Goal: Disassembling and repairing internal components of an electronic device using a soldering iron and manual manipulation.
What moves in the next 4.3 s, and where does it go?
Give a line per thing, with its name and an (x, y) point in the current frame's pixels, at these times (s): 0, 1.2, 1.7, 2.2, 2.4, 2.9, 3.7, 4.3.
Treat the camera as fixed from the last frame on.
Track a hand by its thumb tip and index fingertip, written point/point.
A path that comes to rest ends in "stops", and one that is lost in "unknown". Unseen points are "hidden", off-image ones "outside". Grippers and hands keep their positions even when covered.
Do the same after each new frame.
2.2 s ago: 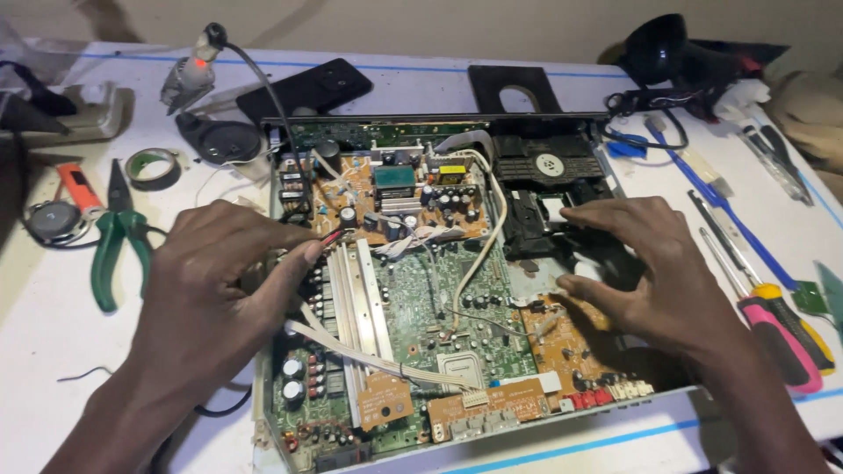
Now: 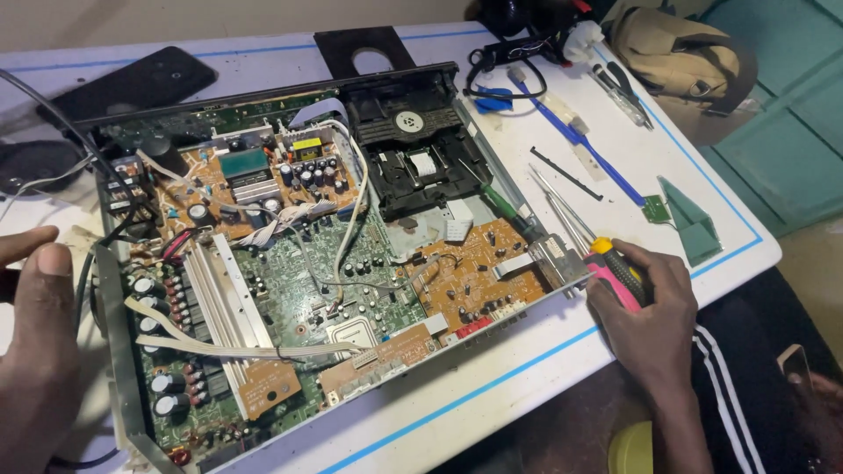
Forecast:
black disc drive mechanism with tray: (411, 138) (411, 138) (411, 138) (410, 148) (409, 152) (374, 156) (411, 149) (411, 140)
thin black plastic tray cover strip: (566, 174) (390, 29) (385, 7) (353, 45) (350, 45) (318, 38) (358, 48) (359, 42)
left hand: (56, 253)/(60, 239) (361, 24)/outside (338, 21)/(334, 28) (303, 48)/(302, 63) (301, 45)/(304, 56) (315, 47)/(318, 57) (316, 37)/(318, 46) (323, 26)/(333, 29)
right hand: (598, 285)/(616, 244) (468, 4)/(452, 3) outside (385, 15)/(388, 10) (377, 16)/(377, 9) (402, 39)/(400, 36) (394, 8)/(392, 19) (394, 15)/(396, 20)

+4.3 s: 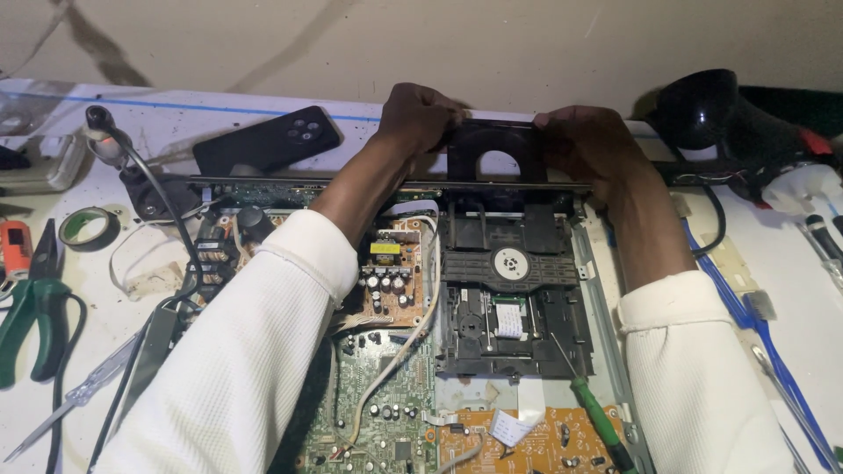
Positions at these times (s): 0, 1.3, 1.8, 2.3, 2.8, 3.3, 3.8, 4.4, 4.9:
black disc drive mechanism with tray: (510, 262) (513, 268) (514, 263) (510, 266) (512, 285) (512, 286) (518, 286) (506, 264) (508, 269)
left hand: (459, 113)/(467, 119) (474, 128)/(453, 121) (442, 119)/(437, 113) (476, 98)/(455, 130) (545, 259)/(520, 261) (485, 404)/(497, 385) (483, 433)/(503, 399) (459, 381)/(492, 354) (472, 384)/(498, 364)
right hand: (538, 120)/(540, 124) (514, 133)/(527, 147) (536, 139)/(531, 144) (516, 135)/(507, 136) (496, 130)/(501, 149) (477, 137)/(484, 145) (491, 162)/(489, 155) (488, 149)/(483, 141) (482, 141)/(478, 135)

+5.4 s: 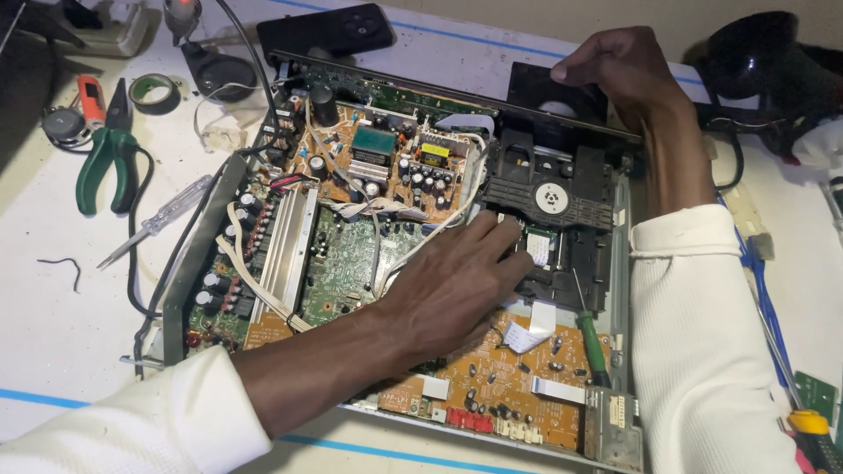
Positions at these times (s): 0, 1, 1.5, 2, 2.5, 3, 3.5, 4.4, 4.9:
black disc drive mechanism with tray: (551, 199) (549, 192) (548, 192) (544, 197) (543, 197) (546, 191) (548, 181) stops
left hand: (487, 280)/(515, 266) (480, 283)/(516, 257) (487, 274)/(514, 266) (483, 275)/(531, 239) (491, 273)/(529, 236) (480, 266)/(509, 259) (518, 279)/(512, 218) (533, 260)/(525, 242) (536, 270)/(514, 226)
right hand: (552, 76)/(563, 69) (558, 71)/(571, 65) (557, 80)/(560, 68) (561, 68)/(565, 57) (558, 70)/(563, 66) (562, 67)/(567, 56) (567, 68)/(566, 57) (561, 58)/(567, 55) (559, 64)/(569, 60)

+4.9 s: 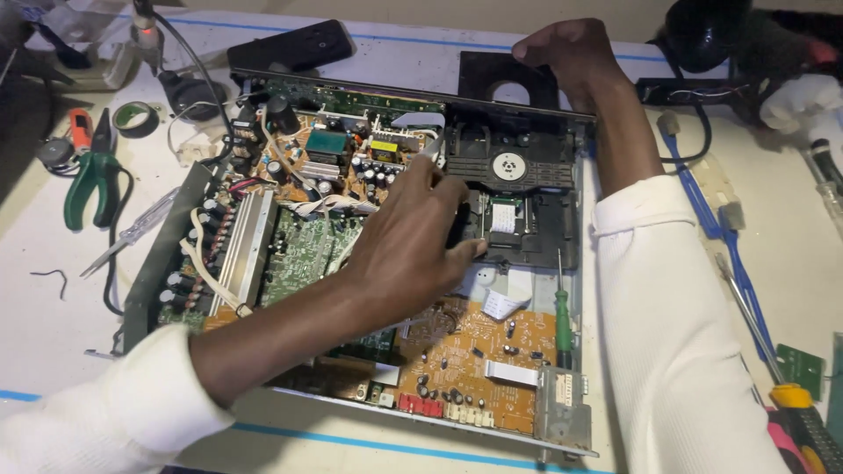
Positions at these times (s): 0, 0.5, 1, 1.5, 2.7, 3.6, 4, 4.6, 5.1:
left hand: (483, 251)/(460, 209) (459, 208)/(436, 174) (484, 209)/(454, 203) (486, 222)/(468, 179) (476, 219)/(445, 177) (479, 235)/(440, 188) (471, 226)/(446, 183) (477, 217)/(443, 197) (473, 204)/(443, 184)

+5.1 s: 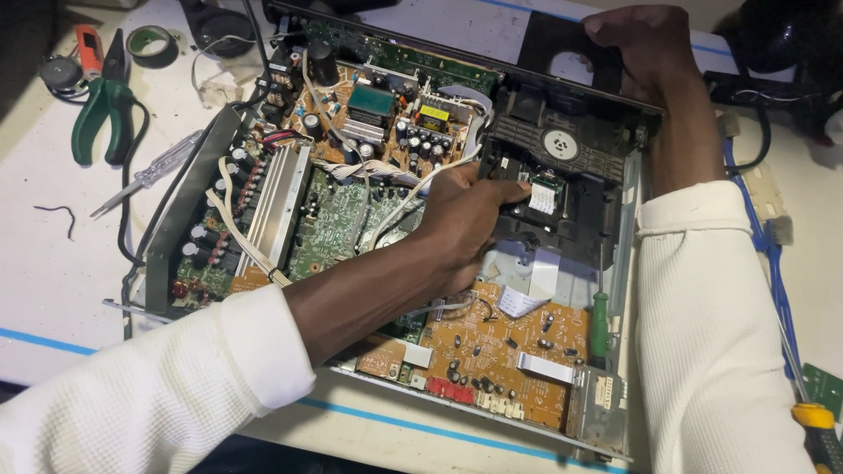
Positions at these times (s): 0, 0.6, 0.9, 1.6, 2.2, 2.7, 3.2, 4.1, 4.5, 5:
left hand: (528, 192)/(489, 164) (529, 198)/(519, 180) (535, 198)/(499, 165) (524, 204)/(516, 183) (532, 186)/(510, 160) (523, 139)/(484, 157) (496, 149)/(503, 162) (483, 138)/(479, 146) (488, 138)/(483, 146) (489, 123)/(482, 150)
right hand: (586, 30)/(591, 25) (584, 33)/(590, 29) (585, 37)/(587, 35) (586, 38)/(589, 29) (583, 43)/(588, 37) (591, 51)/(586, 37) (598, 54)/(597, 45) (594, 43)/(605, 31) (597, 52)/(600, 38) (567, 77)/(595, 43)

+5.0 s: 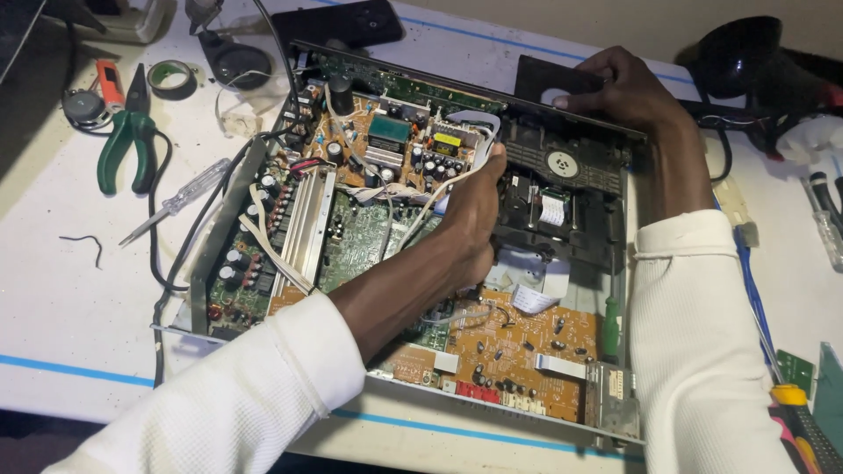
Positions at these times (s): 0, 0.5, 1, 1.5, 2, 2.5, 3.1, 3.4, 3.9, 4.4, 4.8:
left hand: (503, 149)/(489, 171) (501, 168)/(502, 180) (508, 158)/(492, 174) (525, 208)/(516, 189) (523, 216)/(511, 191) (513, 165)/(502, 170) (466, 235)/(505, 222) (467, 239)/(512, 218) (471, 235)/(514, 220) (519, 259)/(544, 188) (519, 256)/(542, 196)
right hand: (559, 105)/(581, 75) (555, 91)/(567, 66) (558, 94)/(571, 67) (560, 86)/(573, 65) (559, 89)/(566, 68) (559, 87)/(570, 66) (566, 70)/(586, 46) (565, 75)/(578, 52) (567, 86)/(579, 64) (563, 86)/(576, 67) (565, 80)/(579, 59)

